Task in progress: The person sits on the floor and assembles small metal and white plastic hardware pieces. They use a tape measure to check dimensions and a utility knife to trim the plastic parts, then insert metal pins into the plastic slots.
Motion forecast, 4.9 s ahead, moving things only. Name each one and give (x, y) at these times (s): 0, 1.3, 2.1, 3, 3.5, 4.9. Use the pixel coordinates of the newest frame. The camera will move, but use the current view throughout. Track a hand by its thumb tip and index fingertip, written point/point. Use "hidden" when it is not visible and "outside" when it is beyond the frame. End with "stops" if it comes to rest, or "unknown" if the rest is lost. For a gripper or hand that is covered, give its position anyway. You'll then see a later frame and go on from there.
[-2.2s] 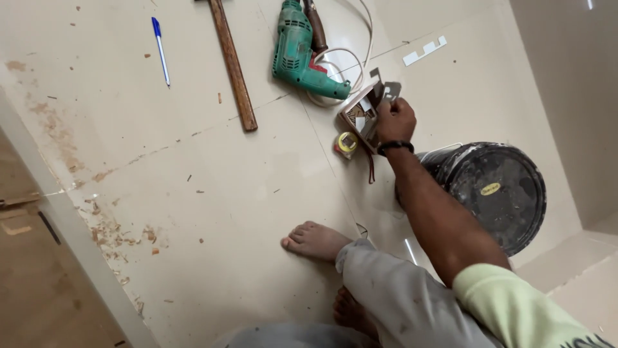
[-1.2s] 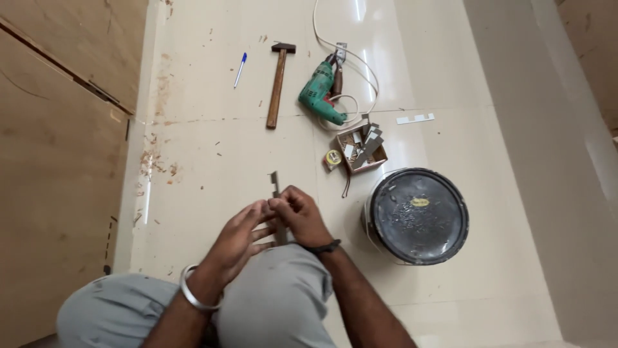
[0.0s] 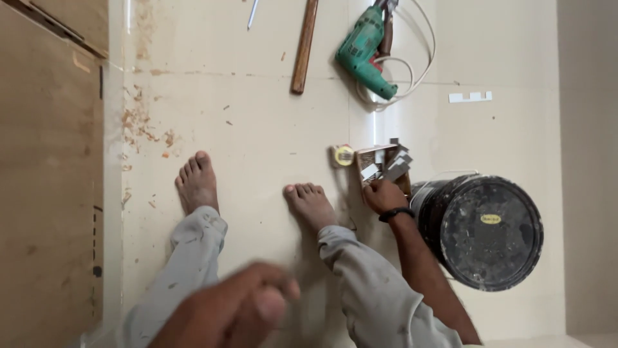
small cardboard box of screws and strips: (382, 170) (370, 183) stops
stack of white and grey laminate strips: hidden (253, 230) (242, 223) (270, 204) (269, 202) (297, 200)
few white and grey laminate strips: hidden (404, 165) (421, 158) (278, 197) (296, 195) (319, 210)
notched laminate strip: hidden hidden hidden hidden (289, 206) (296, 231)
left hand: (271, 304)/(275, 302) (258, 219)/(262, 208) (250, 205)/(249, 190) (264, 189)/(258, 168) (264, 188)/(262, 168) (294, 188)/(302, 170)
right hand: (368, 185)/(370, 190) (391, 172)/(411, 159) (409, 171)/(418, 161) (290, 214)/(276, 187) (304, 200)/(295, 187) (311, 208)/(307, 199)

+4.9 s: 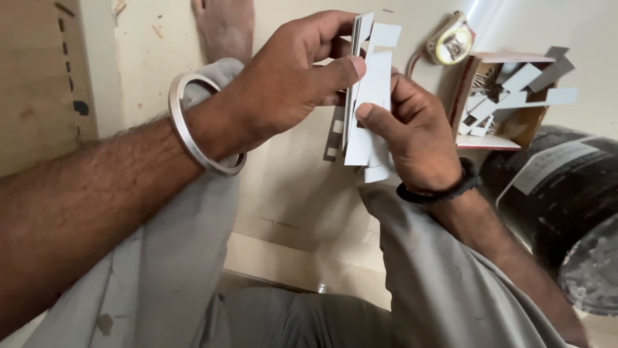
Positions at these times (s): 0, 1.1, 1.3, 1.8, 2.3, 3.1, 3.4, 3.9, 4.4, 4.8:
stack of white and grey laminate strips: (354, 82) (349, 55) (374, 55) (373, 59) (369, 76) (358, 77) (372, 87) (376, 81) (367, 83) (366, 82)
few white and grey laminate strips: (377, 111) (394, 96) (408, 96) (410, 101) (417, 112) (403, 112) (418, 69) (402, 75) (385, 75) (436, 99)
left hand: (364, 59)/(380, 28) (348, 29)/(353, 11) (371, 34)/(372, 20) (374, 33)/(371, 22) (370, 32)/(365, 37) (364, 45)/(367, 12) (377, 60)/(389, 14) (378, 38)/(388, 28) (378, 28)/(375, 48) (372, 20)/(383, 34)
right hand: (366, 104)/(362, 87) (367, 116)/(377, 91) (376, 112)/(373, 97) (378, 113)/(377, 95) (425, 84)/(407, 81) (399, 96)/(391, 96) (400, 78)/(406, 80) (388, 85)/(383, 77) (393, 91)/(375, 97) (440, 65)/(427, 68)

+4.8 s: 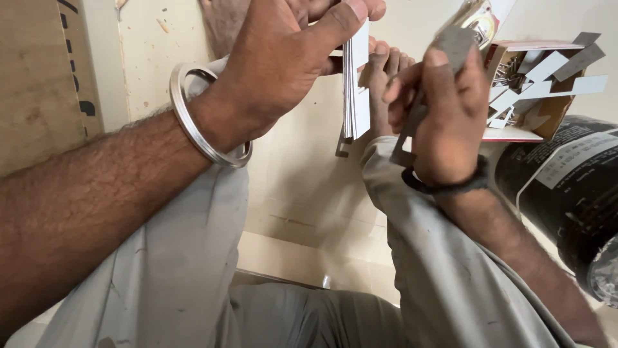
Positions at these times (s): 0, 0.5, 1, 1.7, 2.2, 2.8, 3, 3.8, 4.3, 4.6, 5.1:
stack of white and grey laminate strips: (355, 72) (359, 79) (356, 82) (363, 79) (367, 85) (369, 90) (367, 91) (364, 87) (354, 88) (357, 86) (371, 83)
few white and grey laminate strips: (431, 89) (423, 77) (414, 101) (407, 74) (387, 64) (385, 73) (381, 72) (383, 68) (386, 70) (372, 73) hidden
left hand: (360, 1)/(373, 17) (373, 33)/(382, 33) (371, 37)/(373, 43) (371, 28)/(381, 31) (383, 42)/(395, 33) (384, 43)/(378, 53) (381, 47)/(371, 58) (365, 38)/(361, 61) (355, 26)/(343, 55) (365, 33)/(362, 53) (373, 54)/(375, 59)
right hand: (435, 52)/(421, 55) (434, 50)/(422, 26) (435, 65)/(432, 54) (406, 90)/(396, 108) (380, 101)/(373, 108) (380, 107)/(349, 113) (371, 117)/(346, 113) (385, 104)/(374, 100) (381, 108)/(376, 93) (368, 117)/(354, 107) (354, 121)/(365, 86)

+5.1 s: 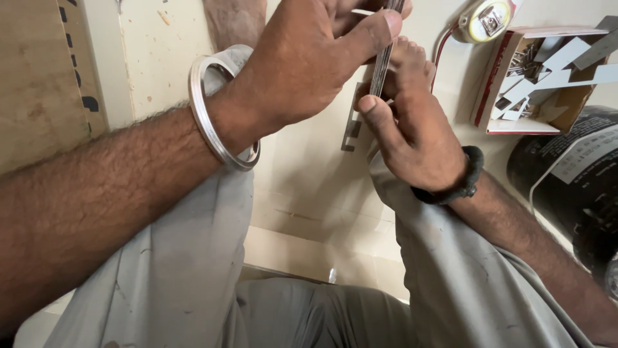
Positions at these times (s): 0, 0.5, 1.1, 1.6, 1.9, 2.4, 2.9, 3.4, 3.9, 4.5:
stack of white and grey laminate strips: (383, 56) (381, 64) (378, 64) (379, 65) (385, 68) (402, 48) (416, 67) (410, 69) (386, 51) (389, 51)
left hand: (387, 21)/(389, 27) (380, 13)/(384, 26) (379, 8)/(377, 25) (383, 4)/(380, 21) (389, 15)/(381, 26) (386, 8)/(383, 30) (402, 1)/(418, 33) (399, 20)/(402, 16) (369, 8)/(367, 17) (398, 1)/(380, 32)
right hand: (363, 101)/(376, 61) (369, 108)/(398, 20) (378, 96)/(395, 31) (380, 98)/(395, 30) (386, 100)/(403, 35) (424, 72)/(412, 22) (510, 59)/(418, 47) (449, 51)/(421, 33) (391, 82)/(370, 81) (391, 74)/(367, 86)

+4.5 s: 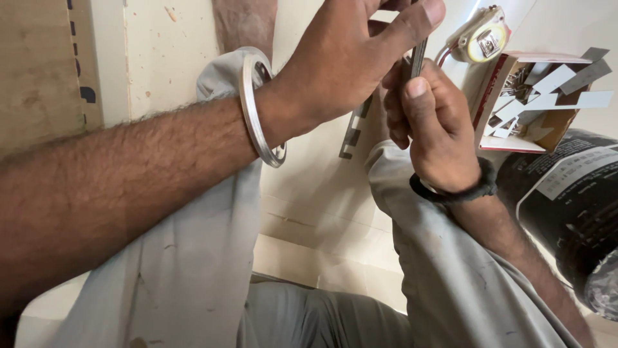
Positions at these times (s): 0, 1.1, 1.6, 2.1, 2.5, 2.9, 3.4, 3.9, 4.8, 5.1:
yellow tape measure with red strap: (482, 41) (482, 41) (482, 41) (511, 22) (472, 39) (447, 90) (427, 91) (418, 91) (414, 94) (466, 90)
stack of white and grey laminate strips: (418, 56) (476, 11) (470, 52) (444, 24) (422, 9) (432, 23) (435, 19) outside outside outside
left hand: (439, 10)/(411, 38) (466, 24)/(444, 44) (456, 75)/(457, 81) (435, 46)/(411, 74) (413, 30)/(385, 58) (427, 35)/(398, 68) (426, 37)/(395, 69) (418, 17)/(422, 49) outside/(395, 26) outside
right hand: (419, 78)/(389, 89) (522, 43)/(477, 38) (492, 58)/(454, 58) (518, 8)/outside (455, 55)/(480, 7) (433, 119)/(479, 10) (414, 134)/(459, 20) (413, 109)/(432, 62) (400, 101)/(422, 58) (449, 93)/(462, 59)

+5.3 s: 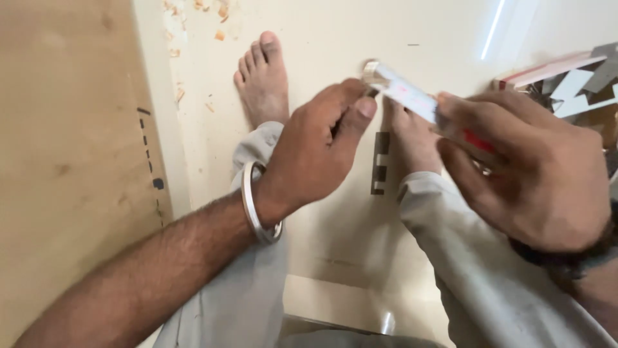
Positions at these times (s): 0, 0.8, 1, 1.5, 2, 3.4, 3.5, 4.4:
yellow tape measure with red strap: (473, 141) (460, 146) (458, 147) (456, 148) (456, 149) (457, 150) (456, 151) (472, 120)
stack of white and grey laminate strips: (370, 93) (385, 85) (386, 85) (388, 86) (390, 86) (392, 87) (391, 88) (363, 71)
left hand: (367, 101)/(361, 110) (387, 118)/(385, 129) (384, 119)/(385, 130) (386, 118)/(386, 127) (387, 119)/(387, 127) (388, 120)/(388, 128) (388, 120)/(388, 128) (367, 83)/(353, 117)
right hand: (445, 148)/(446, 105) (436, 155)/(429, 104) (435, 156)/(427, 103) (432, 157)/(425, 104) (430, 157)/(423, 103) (429, 156)/(426, 107) (428, 157)/(425, 107) (449, 129)/(475, 85)

